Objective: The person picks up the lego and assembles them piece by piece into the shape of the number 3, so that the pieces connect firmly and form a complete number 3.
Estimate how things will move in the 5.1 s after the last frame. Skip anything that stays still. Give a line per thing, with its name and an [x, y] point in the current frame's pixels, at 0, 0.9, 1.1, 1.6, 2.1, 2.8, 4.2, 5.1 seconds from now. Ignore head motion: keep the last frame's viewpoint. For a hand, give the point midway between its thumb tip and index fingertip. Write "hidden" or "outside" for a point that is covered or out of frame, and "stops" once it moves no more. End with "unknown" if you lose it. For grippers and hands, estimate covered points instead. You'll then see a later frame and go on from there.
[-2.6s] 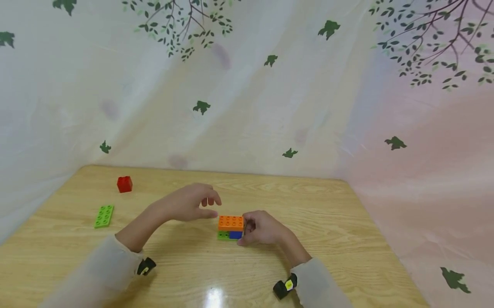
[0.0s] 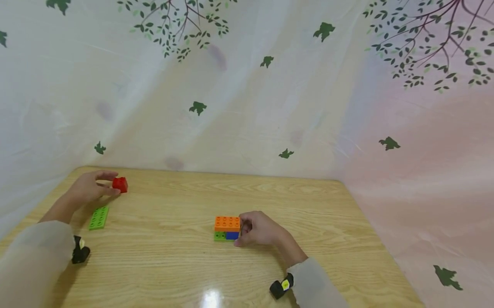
red square lego brick: [120, 185] [121, 180] [123, 179] [133, 175] [145, 174] [169, 177] [219, 197] [233, 211]
left hand: [120, 183] [123, 181] [125, 180] [135, 175] [148, 174] [171, 179] [220, 198] [234, 213]

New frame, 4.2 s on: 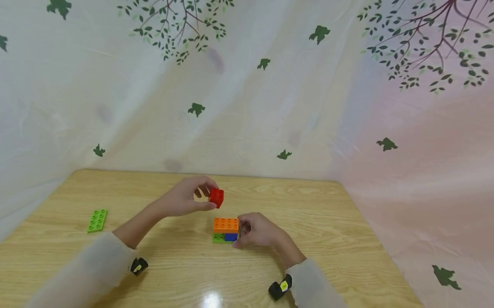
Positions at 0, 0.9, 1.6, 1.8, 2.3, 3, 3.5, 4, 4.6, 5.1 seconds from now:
red square lego brick: [216, 198] [231, 211] [230, 215] [231, 215] [231, 215] [225, 203] [228, 209] stops
left hand: [218, 199] [232, 214] [230, 217] [231, 218] [230, 218] [223, 205] [226, 212] stops
right hand: [234, 239] [232, 238] [231, 237] [232, 236] [231, 236] [224, 222] [227, 228] stops

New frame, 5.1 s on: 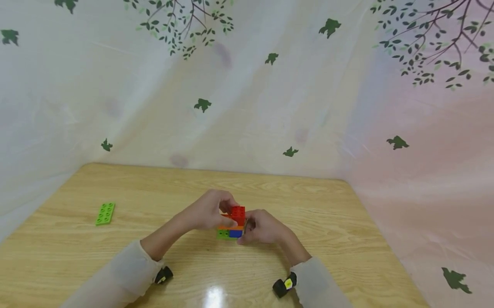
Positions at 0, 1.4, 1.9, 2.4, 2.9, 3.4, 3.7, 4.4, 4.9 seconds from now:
flat lime green lego plate: [106, 214] [106, 214] [106, 214] [106, 214] [106, 214] [106, 214] [110, 210] [118, 208] [125, 209]
left hand: [238, 219] [217, 200] [188, 197] [158, 201] [126, 204] [113, 206] [114, 207] [121, 210] [128, 211]

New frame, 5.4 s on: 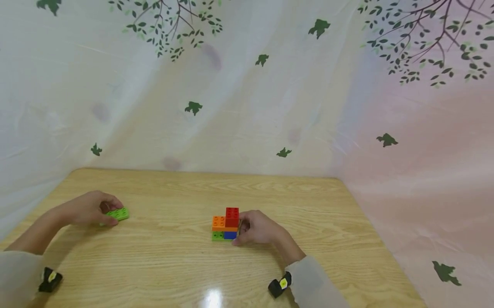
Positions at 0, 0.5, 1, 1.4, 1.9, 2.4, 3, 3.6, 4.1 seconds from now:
flat lime green lego plate: [117, 215] [126, 206] [145, 196] [166, 193] [195, 193] [219, 198] [226, 207] stops
left hand: [122, 217] [132, 207] [151, 198] [172, 195] [200, 196] [223, 201] [233, 210] stops

